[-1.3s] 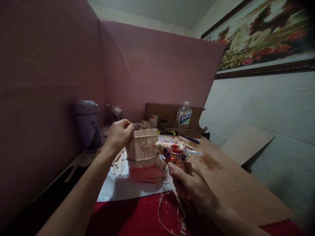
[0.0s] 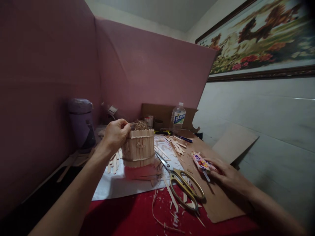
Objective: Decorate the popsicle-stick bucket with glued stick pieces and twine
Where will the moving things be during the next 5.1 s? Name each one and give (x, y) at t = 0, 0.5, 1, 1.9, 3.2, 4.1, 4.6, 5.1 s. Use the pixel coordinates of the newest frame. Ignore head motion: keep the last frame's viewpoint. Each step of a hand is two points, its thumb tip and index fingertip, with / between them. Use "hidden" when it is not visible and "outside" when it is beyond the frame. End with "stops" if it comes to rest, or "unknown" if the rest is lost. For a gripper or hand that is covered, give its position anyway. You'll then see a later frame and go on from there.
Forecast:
popsicle-stick bucket with twine bands: (139, 149) (139, 150) (138, 150) (141, 155) (141, 156) (143, 152) (143, 152) hidden
floral hot glue gun: (203, 164) (214, 168) stops
small cut wooden stick piece: (133, 124) (131, 124) (131, 124) hidden (136, 125) (148, 124) (160, 141) (154, 146)
left hand: (131, 125)/(130, 130) (131, 125)/(129, 130) (131, 124)/(130, 129) (135, 126)/(135, 130) (137, 128)/(139, 131) (138, 128)/(138, 131) (145, 135)/(137, 141) unknown
right hand: (208, 168)/(201, 160) (160, 138)/(155, 130) (150, 133)/(146, 134) (136, 129)/(134, 126) (137, 125)/(138, 122) (148, 121)/(152, 128) (161, 139)/(167, 147) (156, 143)/(160, 151)

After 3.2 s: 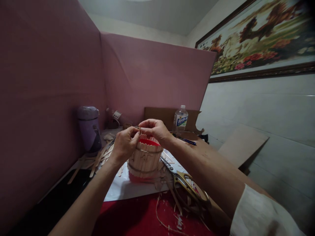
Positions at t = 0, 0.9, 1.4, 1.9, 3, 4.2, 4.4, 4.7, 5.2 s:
popsicle-stick bucket with twine bands: (145, 159) (146, 155) (146, 155) hidden (148, 150) stops
small cut wooden stick piece: (139, 128) (150, 128) (162, 144) (157, 149) (154, 143) (154, 145) stops
left hand: (140, 132)/(142, 135) (141, 131)/(141, 134) (148, 138)/(140, 144) unknown
right hand: (140, 129)/(141, 126) (150, 125)/(154, 131) (163, 142)/(169, 149) (158, 146)/(163, 154) (155, 142)/(159, 147) (153, 144)/(158, 149) stops

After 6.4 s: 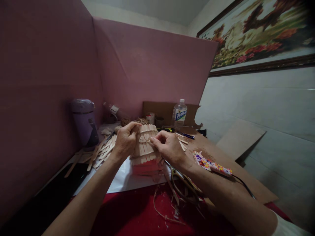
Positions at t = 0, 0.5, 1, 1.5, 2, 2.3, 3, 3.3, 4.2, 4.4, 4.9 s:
right hand: (150, 138)/(155, 145) (151, 139)/(155, 144) (153, 141)/(155, 143) (154, 143)/(154, 143) (157, 143)/(153, 144) (158, 144)/(152, 144) (157, 144)/(150, 143) (161, 147)/(151, 141) (161, 147)/(151, 140) (160, 148)/(149, 140) (158, 146)/(150, 141)

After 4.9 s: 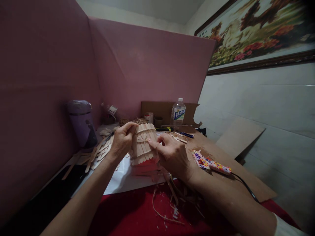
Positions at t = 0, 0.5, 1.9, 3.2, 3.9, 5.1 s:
left hand: (137, 127)/(140, 129) (137, 126)/(139, 129) (137, 127)/(140, 130) (137, 128)/(140, 130) (137, 127)/(140, 129) (143, 134)/(139, 125)
right hand: (156, 146)/(148, 141) (156, 141)/(152, 140) (152, 141)/(147, 142) (151, 143)/(147, 145) (152, 143)/(149, 144) (150, 135)/(153, 137)

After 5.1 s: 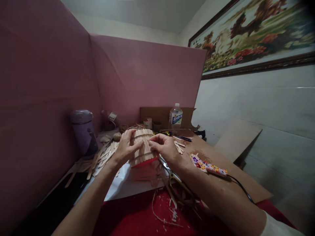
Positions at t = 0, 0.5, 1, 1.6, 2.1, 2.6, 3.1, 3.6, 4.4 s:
floral hot glue gun: (203, 165) (203, 165) (203, 165) (203, 165) (199, 162) (201, 163) (186, 155) (163, 143) (163, 144)
left hand: (142, 140)/(138, 132) (142, 141)/(140, 129) (141, 142)/(146, 140) (144, 140)/(145, 140) (144, 140)/(145, 139) (144, 138)/(144, 139) (140, 134)/(140, 138) stops
right hand: (148, 142)/(151, 143) (149, 142)/(151, 143) (147, 139)/(149, 141) (156, 138)/(152, 136) (200, 160)/(196, 156) (207, 165)/(201, 159) unknown

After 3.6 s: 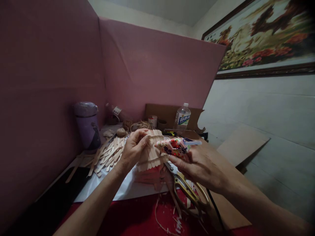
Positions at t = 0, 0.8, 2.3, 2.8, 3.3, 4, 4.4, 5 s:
floral hot glue gun: (176, 148) (174, 149) (192, 141) (210, 167) hidden hidden hidden hidden
small cut wooden stick piece: hidden hidden hidden hidden hidden (152, 133) (157, 144) (155, 145)
right hand: (169, 159)/(178, 172) (172, 162)/(174, 172) (189, 146)/(187, 161) (217, 172)/(212, 162) (186, 146)/(177, 144) (156, 134)/(155, 137) (160, 145)/(162, 151) (161, 145)/(161, 150)

